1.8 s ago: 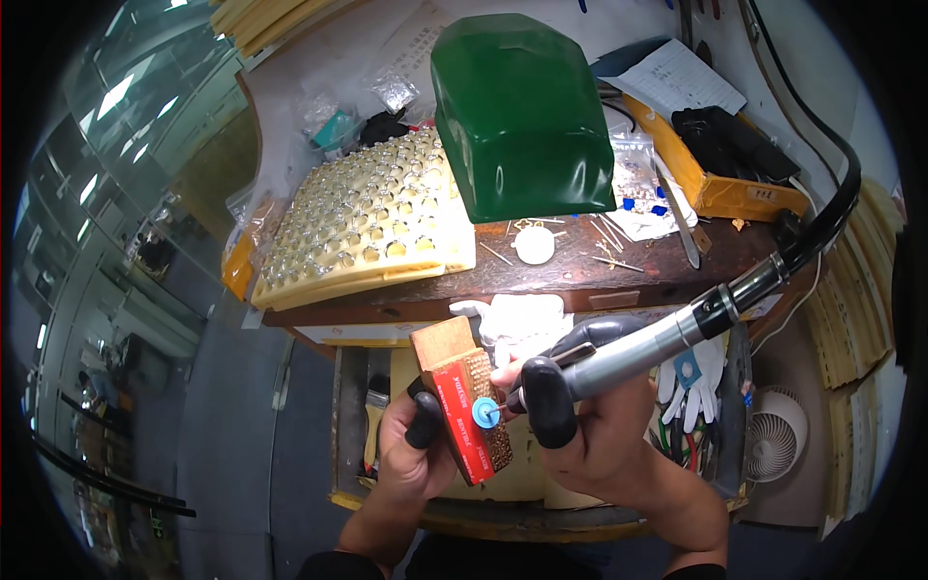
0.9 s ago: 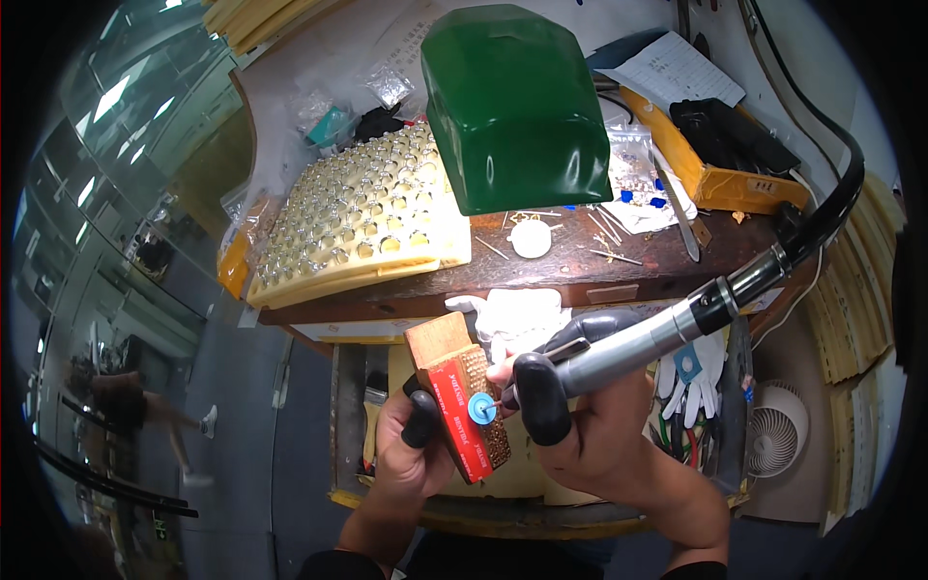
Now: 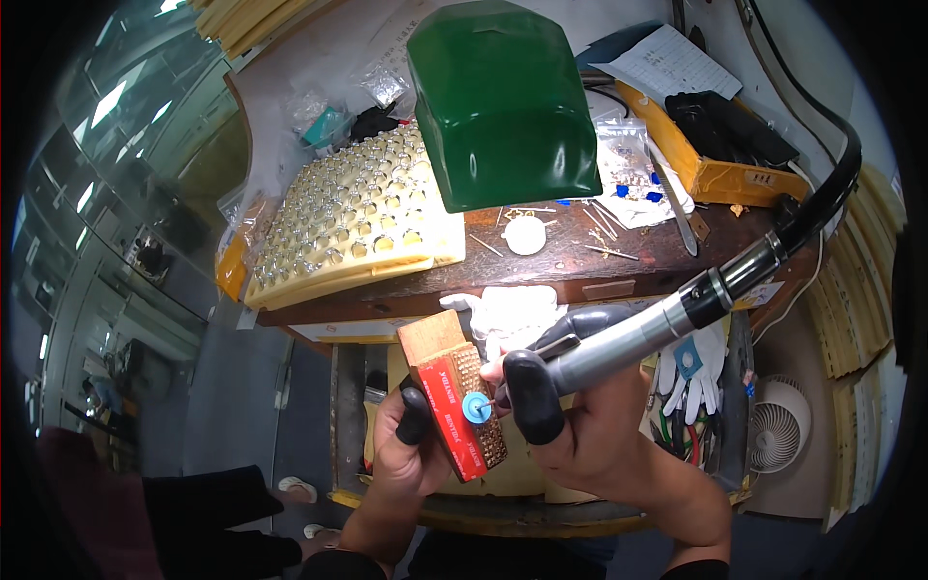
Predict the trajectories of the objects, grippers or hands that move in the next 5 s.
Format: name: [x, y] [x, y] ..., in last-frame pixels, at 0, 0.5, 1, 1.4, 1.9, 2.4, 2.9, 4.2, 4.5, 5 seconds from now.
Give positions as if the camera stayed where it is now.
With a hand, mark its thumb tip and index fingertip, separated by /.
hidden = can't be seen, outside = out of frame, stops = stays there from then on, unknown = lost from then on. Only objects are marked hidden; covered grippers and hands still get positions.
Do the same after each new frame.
right hand: [509, 374]/[498, 365] [511, 373]/[499, 370] [507, 375]/[499, 363] [508, 372]/[501, 362] [500, 386]/[530, 363] [493, 386]/[524, 367] [516, 362]/[504, 368] [516, 370]/[504, 361] stops

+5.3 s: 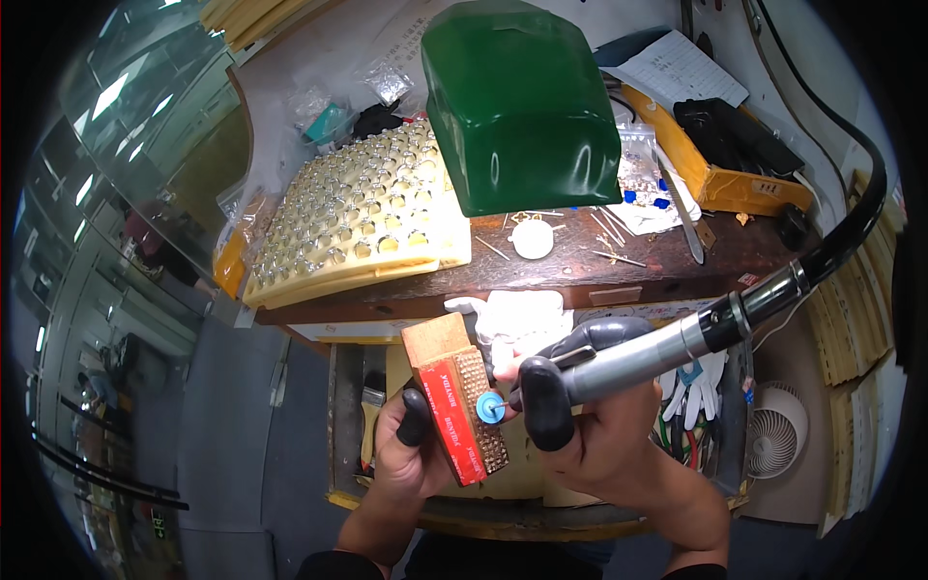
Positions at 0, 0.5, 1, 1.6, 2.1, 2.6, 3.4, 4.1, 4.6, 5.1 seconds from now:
left hand: [394, 407]/[450, 357] [402, 414]/[451, 357] [402, 410]/[452, 356] [403, 408]/[456, 356] [408, 407]/[455, 359] [415, 408]/[456, 359] stops

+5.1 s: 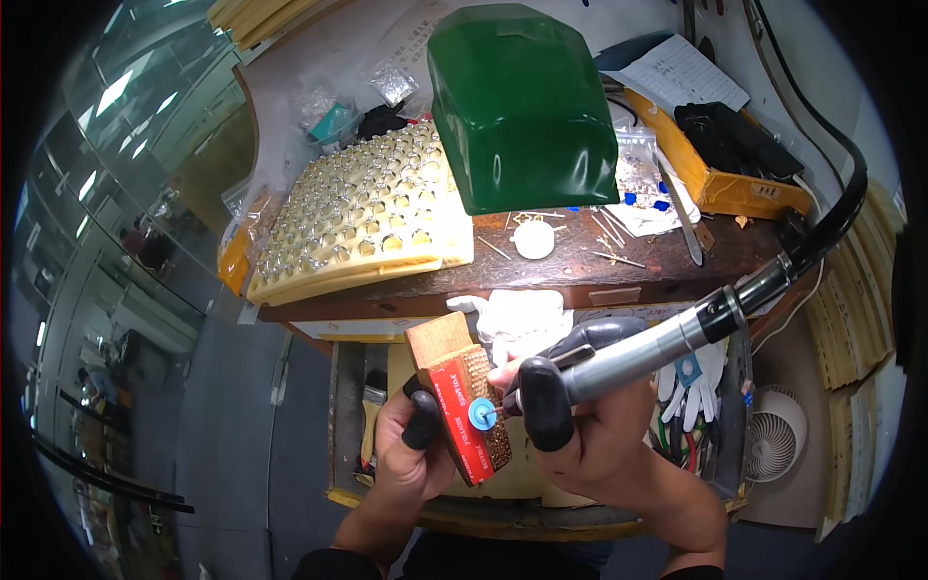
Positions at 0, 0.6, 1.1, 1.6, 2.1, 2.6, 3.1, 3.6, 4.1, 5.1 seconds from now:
rotary handpiece with blue polishing wheel: [638, 352] [641, 352] [639, 350] [639, 355] [644, 350] [652, 360] [660, 418] [646, 424] [647, 423] [640, 432]
right hand: [523, 378]/[508, 371] [532, 376]/[518, 375] [526, 373]/[513, 374] [526, 378]/[513, 377] [532, 371]/[517, 375] [536, 399]/[529, 379] [558, 457]/[532, 433] [545, 461]/[538, 425] [539, 462]/[531, 424] [522, 495]/[513, 432]

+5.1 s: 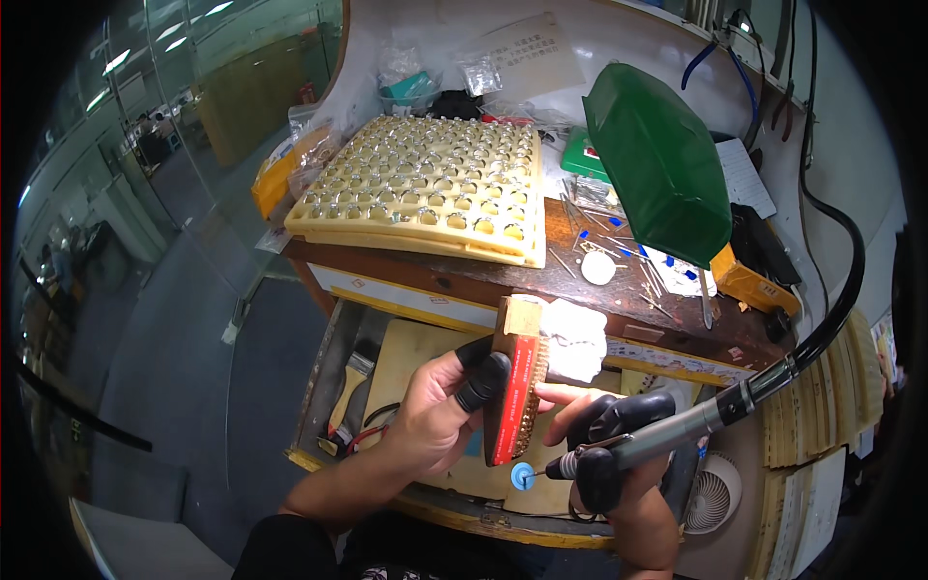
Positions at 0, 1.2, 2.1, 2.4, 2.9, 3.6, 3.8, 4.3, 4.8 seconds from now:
rotary handpiece with blue polishing wheel: [670, 432] [677, 391] [672, 388] stops
left hand: [487, 373]/[517, 352] [467, 377]/[502, 355] [473, 386]/[498, 348] [473, 387]/[499, 348] stops
right hand: [566, 476]/[563, 421] [586, 397]/[578, 383] [585, 386]/[583, 378] stops

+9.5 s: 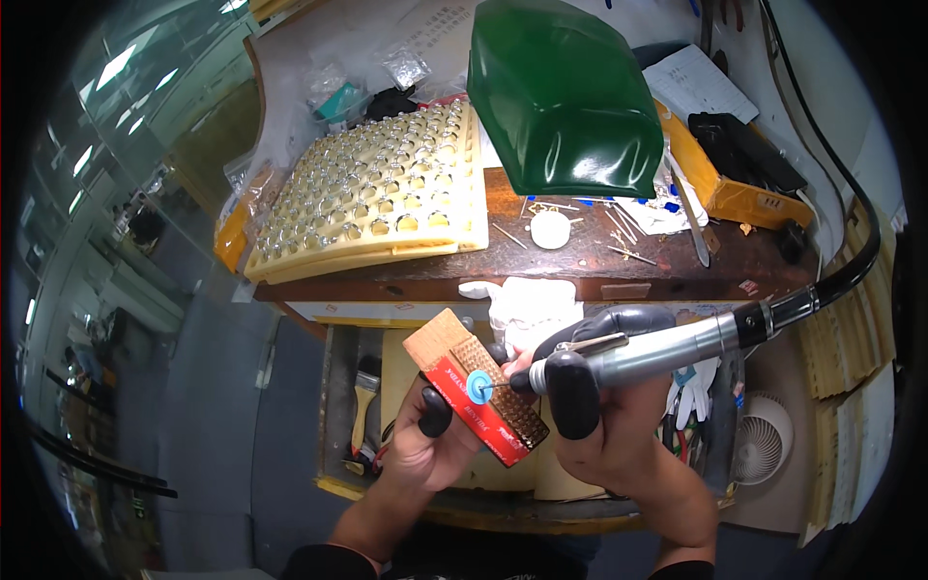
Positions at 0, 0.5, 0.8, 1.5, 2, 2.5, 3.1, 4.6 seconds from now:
left hand: [431, 411]/[471, 353] [434, 405]/[465, 340] [431, 404]/[465, 341] [437, 409]/[459, 336] [432, 409]/[456, 341] [426, 400]/[465, 338] [404, 369]/[465, 335] [417, 394]/[468, 336]
right hand: [545, 372]/[559, 351] [540, 365]/[547, 363] [535, 367]/[541, 362] [535, 363]/[528, 365] [533, 368]/[534, 362] [543, 365]/[549, 359] stops

